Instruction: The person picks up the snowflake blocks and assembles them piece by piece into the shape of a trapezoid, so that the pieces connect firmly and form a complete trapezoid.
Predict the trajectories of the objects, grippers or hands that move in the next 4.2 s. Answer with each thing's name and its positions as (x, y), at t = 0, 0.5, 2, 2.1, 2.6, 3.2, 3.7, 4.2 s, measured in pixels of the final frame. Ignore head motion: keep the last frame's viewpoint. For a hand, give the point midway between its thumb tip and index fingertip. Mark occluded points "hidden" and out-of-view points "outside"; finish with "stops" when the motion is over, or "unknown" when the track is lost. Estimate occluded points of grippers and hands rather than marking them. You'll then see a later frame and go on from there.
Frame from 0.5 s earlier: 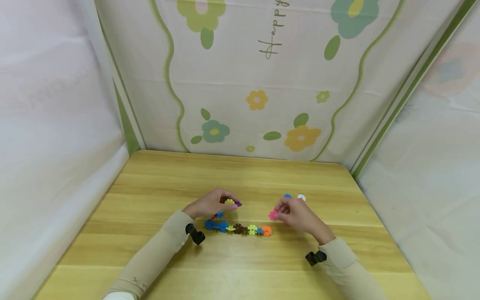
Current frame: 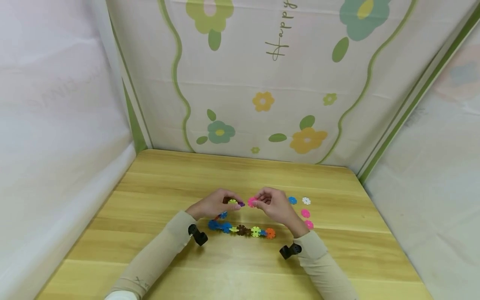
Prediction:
pink snowflake block: hidden hidden (293, 224) (293, 223) (281, 212) (258, 201) (256, 205) (254, 206)
right hand: (253, 205) (249, 206) (292, 220) (292, 224) (282, 216) (258, 204) (254, 208) (252, 208)

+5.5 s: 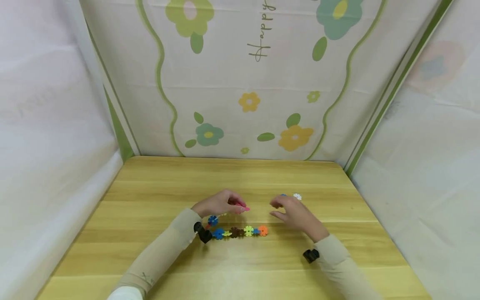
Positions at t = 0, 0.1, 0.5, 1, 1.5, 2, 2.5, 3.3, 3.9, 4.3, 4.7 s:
pink snowflake block: hidden hidden (300, 220) (276, 213) (254, 202) (249, 203) (249, 204) (245, 204) (243, 200) stops
pink snowflake block: (296, 209) (296, 209) (296, 209) (296, 209) (296, 209) (296, 209) (296, 209) (296, 209) (296, 209) (293, 208) (267, 205)
left hand: (245, 212) (245, 213) (247, 214) (245, 211) (244, 208) (244, 208) (244, 209) (239, 209) (239, 203) stops
right hand: (271, 211) (283, 212) (300, 223) (276, 213) (254, 203) (250, 205) (249, 204) (262, 201) (296, 211) (293, 212) (267, 212)

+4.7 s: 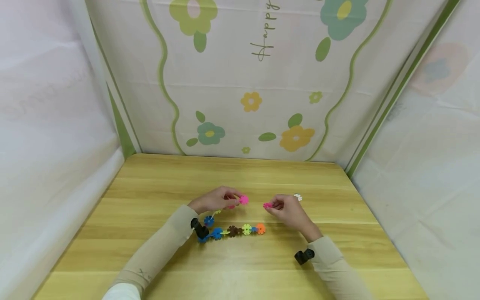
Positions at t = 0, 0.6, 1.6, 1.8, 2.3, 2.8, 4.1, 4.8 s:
pink snowflake block: (268, 205) (255, 207) (251, 210) (252, 209) (249, 211) (248, 210) (250, 207) (249, 204)
blue snowflake block: (284, 197) (284, 197) (284, 197) (284, 197) (284, 197) (283, 197) (260, 213) (255, 209)
left hand: (242, 201) (243, 204) (244, 206) (244, 206) (242, 207) (246, 208) stops
right hand: (267, 212) (252, 214) (250, 214) (250, 213) (264, 210) (284, 201) (261, 213) (256, 211)

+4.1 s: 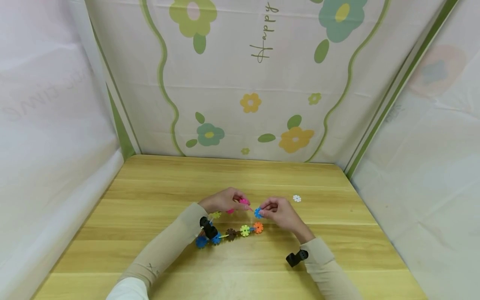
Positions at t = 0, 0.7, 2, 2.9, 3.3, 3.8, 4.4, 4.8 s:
blue snowflake block: (259, 213) (254, 210) (251, 210) (251, 210) (250, 209) stops
white snowflake block: (297, 198) (297, 198) (296, 198) (265, 211) (259, 213) stops
right hand: (260, 214) (256, 211) (297, 199) (267, 214) (261, 218) (259, 218) stops

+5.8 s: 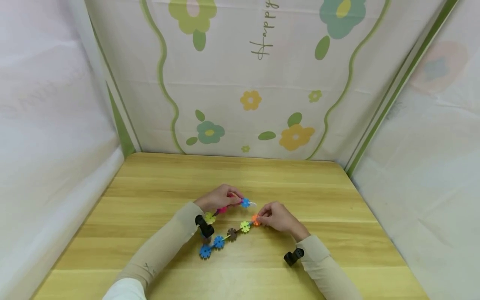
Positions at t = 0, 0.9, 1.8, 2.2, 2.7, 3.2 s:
multicolored snowflake block chain: (229, 233) (229, 223) (228, 222) (228, 220) (240, 215) (248, 214)
pink snowflake block: (223, 209) (214, 208) (214, 208) (215, 207) (230, 199) (240, 197)
pink snowflake block: hidden hidden hidden hidden (236, 195) (246, 194)
pink snowflake block: (232, 195) (221, 200) hidden hidden (241, 190) (252, 191)
pink snowflake block: (239, 197) hidden hidden hidden (247, 191) (258, 193)
blue snowflake block: (245, 203) (236, 195) (238, 192) (238, 190) (254, 192) (264, 195)
white snowflake block: (253, 203) (244, 195) (245, 194) (245, 194) (262, 194) (272, 199)
left hand: (241, 201) (237, 195) (243, 196) (244, 194) (216, 202) (225, 221)
right hand: (257, 221) (250, 196) (250, 197) (250, 197) (268, 198) (278, 205)

